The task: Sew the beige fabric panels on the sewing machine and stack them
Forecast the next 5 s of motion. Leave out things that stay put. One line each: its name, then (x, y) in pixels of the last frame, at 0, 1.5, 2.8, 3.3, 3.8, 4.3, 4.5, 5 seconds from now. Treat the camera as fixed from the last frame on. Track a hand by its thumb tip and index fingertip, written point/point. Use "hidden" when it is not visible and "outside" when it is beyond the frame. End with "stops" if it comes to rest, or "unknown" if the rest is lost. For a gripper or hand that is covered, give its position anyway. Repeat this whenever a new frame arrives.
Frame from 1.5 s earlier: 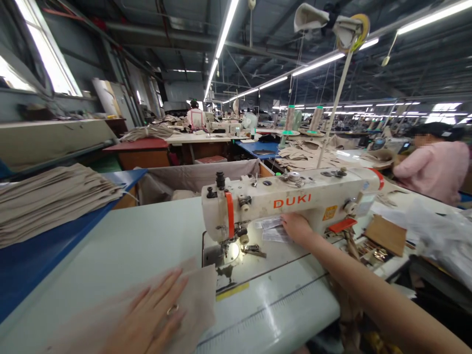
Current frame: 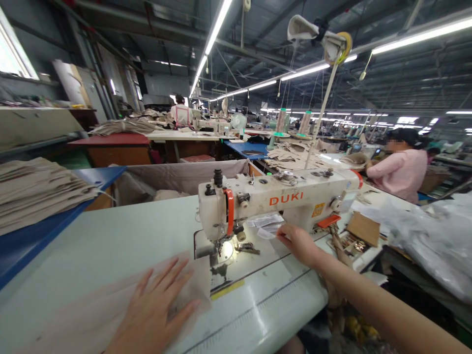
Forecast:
beige fabric panel with zipper: (133, 310) (107, 340) (123, 327) (131, 315) (134, 305) (132, 305) (132, 307) (125, 314)
small white label: (270, 232) (202, 278) (203, 265) (188, 271) (173, 278) stops
left hand: (193, 299)/(197, 272) (186, 294)/(198, 282) (198, 273)/(204, 272) (204, 277)/(213, 282) (202, 280)/(214, 279) (198, 284)/(214, 278) (200, 282)/(215, 279) (202, 293)/(215, 275)
right hand: (281, 237)/(278, 241) (202, 273)/(212, 279) (215, 315)/(208, 305) (216, 313)/(209, 310) (217, 313)/(211, 311) (216, 313)/(210, 310) (218, 308)/(212, 306) (218, 286)/(217, 283)

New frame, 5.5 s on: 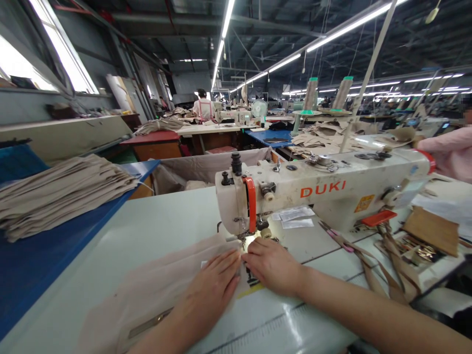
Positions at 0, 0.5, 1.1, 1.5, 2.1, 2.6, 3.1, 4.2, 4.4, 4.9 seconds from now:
beige fabric panel with zipper: (164, 293) (171, 279) (164, 292) (167, 283) (157, 300) (158, 304) (160, 304) (157, 309) stops
small white label: (204, 265) (209, 254) (204, 267) (206, 257) (201, 263) (201, 263) (202, 263) (202, 268) stops
left hand: (236, 275)/(245, 258) (238, 264)/(249, 251) (236, 280)/(245, 263) (237, 267)/(245, 252) (235, 274)/(241, 259) (235, 274)/(241, 258) (236, 274)/(244, 258) (239, 281)/(246, 265) stops

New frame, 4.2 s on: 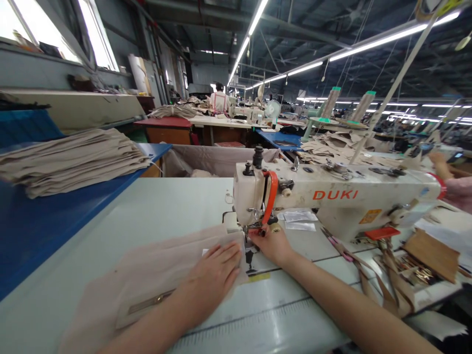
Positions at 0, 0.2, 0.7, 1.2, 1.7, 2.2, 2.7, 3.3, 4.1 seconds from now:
beige fabric panel with zipper: (161, 281) (160, 283) (160, 284) (161, 284) (159, 283) (160, 281) (169, 275) (175, 264) (176, 257)
small white label: (205, 252) (205, 252) (205, 252) (205, 252) (205, 252) (204, 251) (209, 250) (211, 243) (212, 240)
left hand: (238, 269)/(246, 256) (238, 269)/(246, 256) (238, 269)/(246, 258) (238, 269)/(244, 256) (237, 268)/(245, 256) (237, 268)/(245, 255) (239, 266)/(247, 253) (241, 257)/(248, 245) (240, 255)/(248, 242)
right hand: (252, 233)/(248, 235) (254, 232)/(252, 238) (254, 233)/(250, 237) (253, 233)/(250, 238) (269, 227)/(268, 229) (279, 219)/(275, 219) (253, 256)/(250, 256) (251, 251)/(249, 251) (251, 251)/(251, 252)

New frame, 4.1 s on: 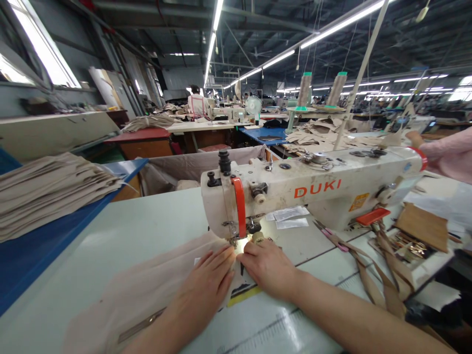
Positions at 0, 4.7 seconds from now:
beige fabric panel with zipper: (153, 293) (106, 235)
left hand: (230, 271)/(239, 254) (216, 319)/(221, 291)
right hand: (242, 264)/(242, 265) (224, 322)/(228, 330)

